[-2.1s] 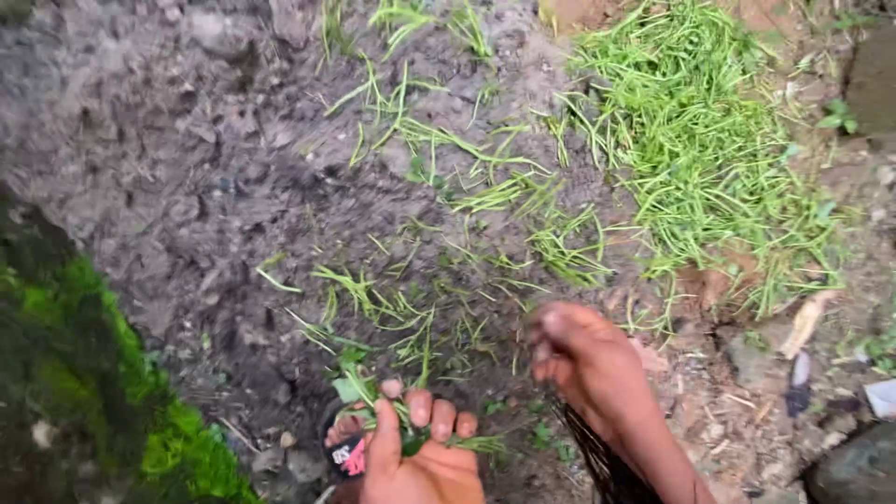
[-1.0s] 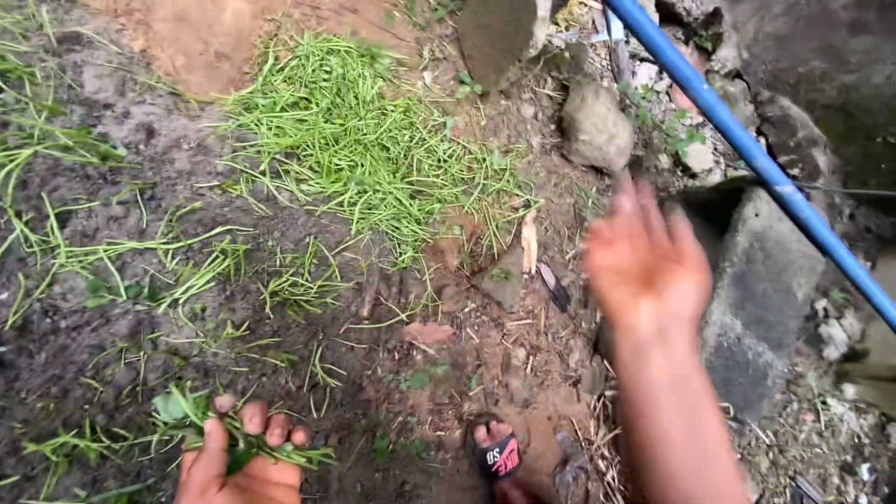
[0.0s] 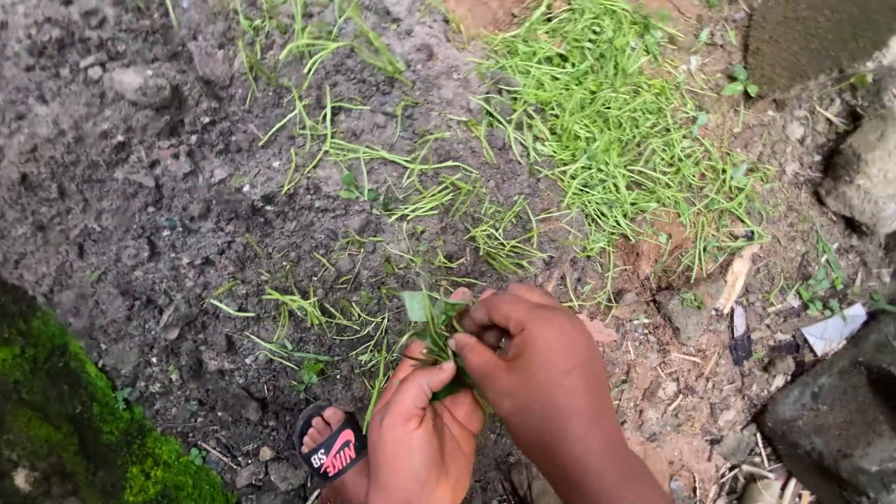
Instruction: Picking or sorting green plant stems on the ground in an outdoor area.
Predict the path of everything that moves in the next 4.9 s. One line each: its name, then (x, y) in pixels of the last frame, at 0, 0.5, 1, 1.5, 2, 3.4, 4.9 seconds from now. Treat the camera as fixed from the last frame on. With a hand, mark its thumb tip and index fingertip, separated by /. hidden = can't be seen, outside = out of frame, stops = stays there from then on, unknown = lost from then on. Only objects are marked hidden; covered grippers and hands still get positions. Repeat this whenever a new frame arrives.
small bunch of leafy green stems: (441, 340) (381, 362) (393, 364) (401, 363) (404, 366) (411, 343) (405, 371)
left hand: (442, 365)/(453, 312) (374, 346)/(387, 335) (379, 336)/(392, 326) (390, 335)/(402, 325) (386, 340)/(398, 326) (386, 330)/(406, 294) (388, 348)/(394, 341)
right hand: (464, 344)/(473, 333) (552, 282)/(546, 293) (547, 289)/(558, 293) (541, 279)/(548, 284) (563, 291)/(565, 289) (521, 295)/(535, 300) (447, 221)/(444, 216)

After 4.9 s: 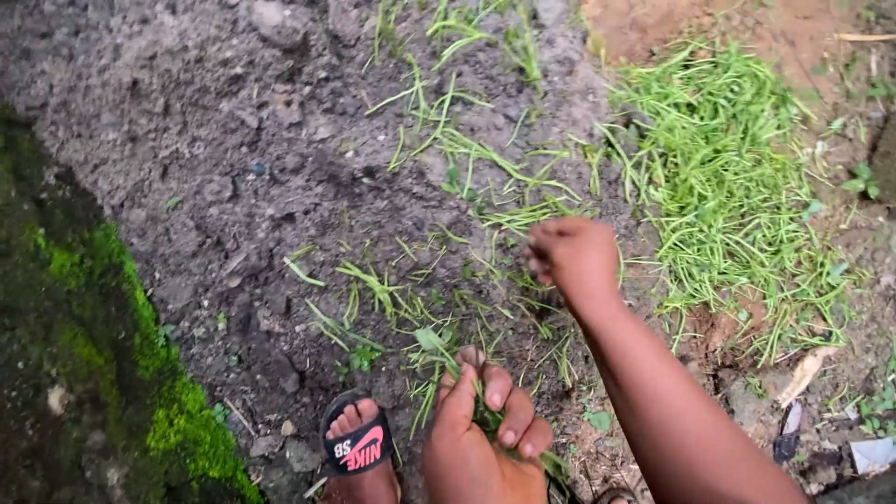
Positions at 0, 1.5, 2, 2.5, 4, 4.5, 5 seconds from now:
small bunch of leafy green stems: (479, 399) (413, 341) (382, 340) (394, 345) (456, 345) (414, 319) (399, 317)
short green stem cutting: hidden hidden hidden hidden (438, 268) (421, 248) (415, 277)
left hand: (463, 368)/(473, 363) (392, 312)/(398, 304) (357, 320)/(367, 308) (367, 325)/(384, 309) (430, 336)/(443, 282) (409, 334)/(418, 274) (397, 328)/(407, 272)
right hand: (536, 238)/(532, 231) (471, 231)/(467, 228) (476, 225)/(460, 216) (454, 195)/(466, 195) (469, 284)/(456, 268) (430, 310)/(444, 299) (421, 288)/(432, 275)

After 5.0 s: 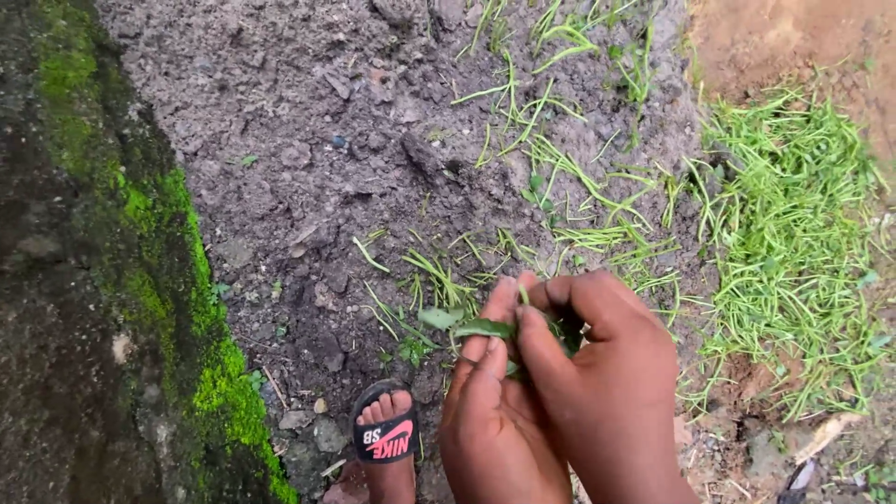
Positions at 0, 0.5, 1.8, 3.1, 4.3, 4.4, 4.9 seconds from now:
small bunch of leafy green stems: (493, 333) (494, 360) (467, 326) (486, 362) (594, 430) (571, 447) (531, 432)
short green stem cutting: (525, 297) (616, 258) hidden hidden hidden hidden hidden
left hand: (492, 346)/(506, 285) (441, 344)/(466, 305) (413, 318)/(434, 279) (434, 344)/(454, 299) (538, 390)/(559, 364) (539, 400)/(555, 372) (493, 374)/(512, 352)
right hand: (530, 311)/(544, 299) (622, 232)/(607, 229) (482, 228)/(476, 226) (505, 234)/(505, 190) (694, 463)/(681, 461) (721, 433)/(707, 423) (580, 264)/(572, 265)

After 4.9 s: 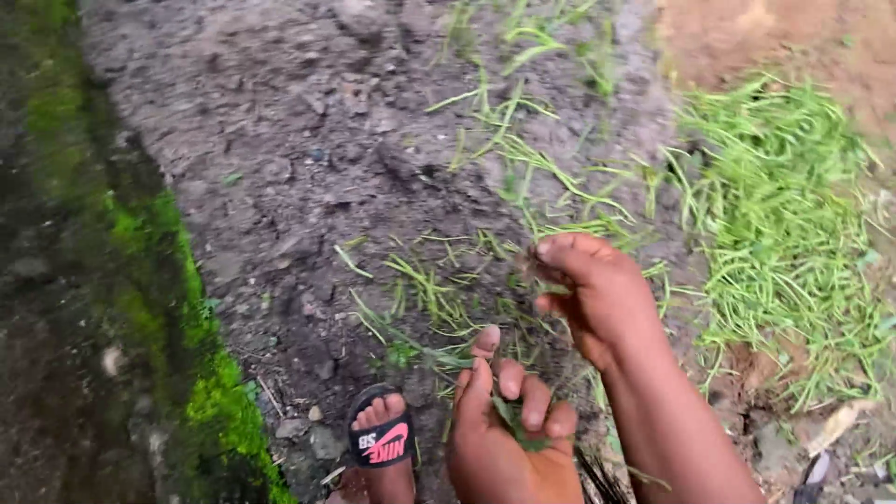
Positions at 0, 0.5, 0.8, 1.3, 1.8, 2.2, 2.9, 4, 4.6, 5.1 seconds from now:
small bunch of leafy green stems: (507, 413) (455, 358) (433, 340) (419, 338) (418, 335) (421, 335) (433, 336) (621, 473) (615, 500) (609, 493)
left hand: (466, 359)/(485, 337) (408, 320)/(430, 295) (389, 307)/(403, 281) (373, 306)/(392, 279) (371, 305)/(388, 278) (368, 303)/(388, 277) (388, 306)/(405, 280) (602, 425)/(652, 383) (627, 485)/(646, 441) (632, 476)/(660, 442)
right hand: (547, 248)/(541, 251) (463, 212)/(476, 208) (454, 208)/(467, 200) (450, 204)/(460, 197) (440, 224)/(439, 206) (457, 226)/(439, 207) (449, 206)/(446, 190) (658, 487)/(660, 464) outside/(628, 484) (626, 491)/(630, 478)

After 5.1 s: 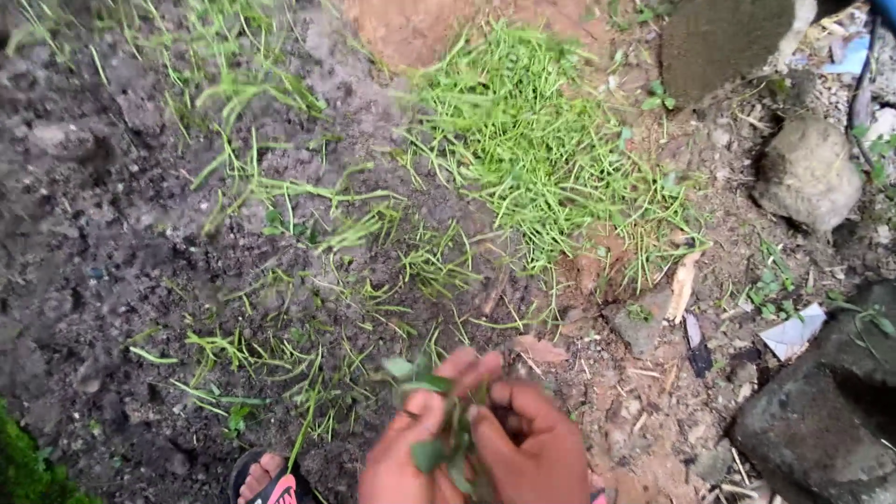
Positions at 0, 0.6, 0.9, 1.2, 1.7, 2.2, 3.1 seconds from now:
small bunch of leafy green stems: (445, 424) (340, 392) (309, 385) (312, 356) (391, 360) hidden hidden
left hand: (431, 397)/(465, 357) (309, 383)/(332, 324) (281, 384)/(305, 331) (271, 387)/(303, 328) (382, 395)/(368, 361) (365, 355)/(360, 348) (405, 377)/(379, 349)
right hand: (477, 416)/(477, 403) (420, 326)/(400, 324) (372, 327)/(354, 320) (377, 310)/(345, 324) (406, 369)/(402, 350) (647, 365)/(687, 336) (522, 230)/(554, 203)

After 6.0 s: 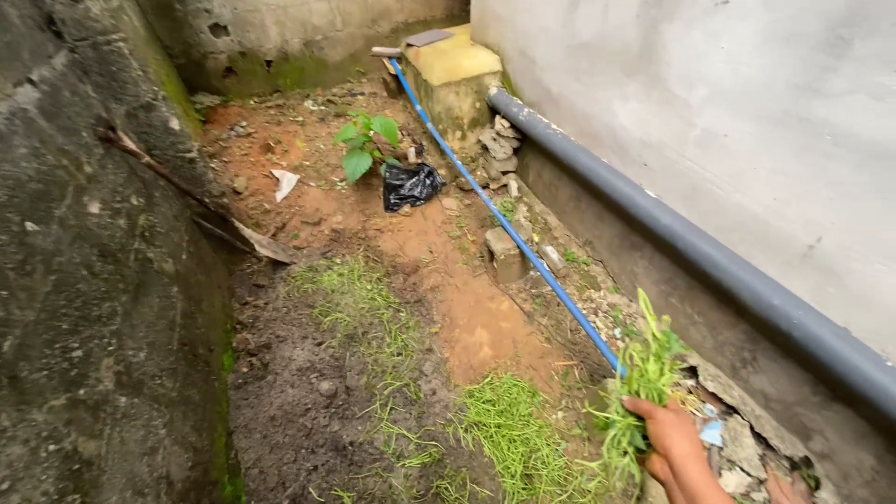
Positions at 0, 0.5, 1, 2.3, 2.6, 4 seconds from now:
large bunch of green stems: (641, 392) (599, 358) (573, 367) (546, 303) (545, 302) (525, 300)
right hand: (626, 399)/(630, 392) (589, 379)/(591, 370) (579, 409)/(604, 375) outside outside unknown

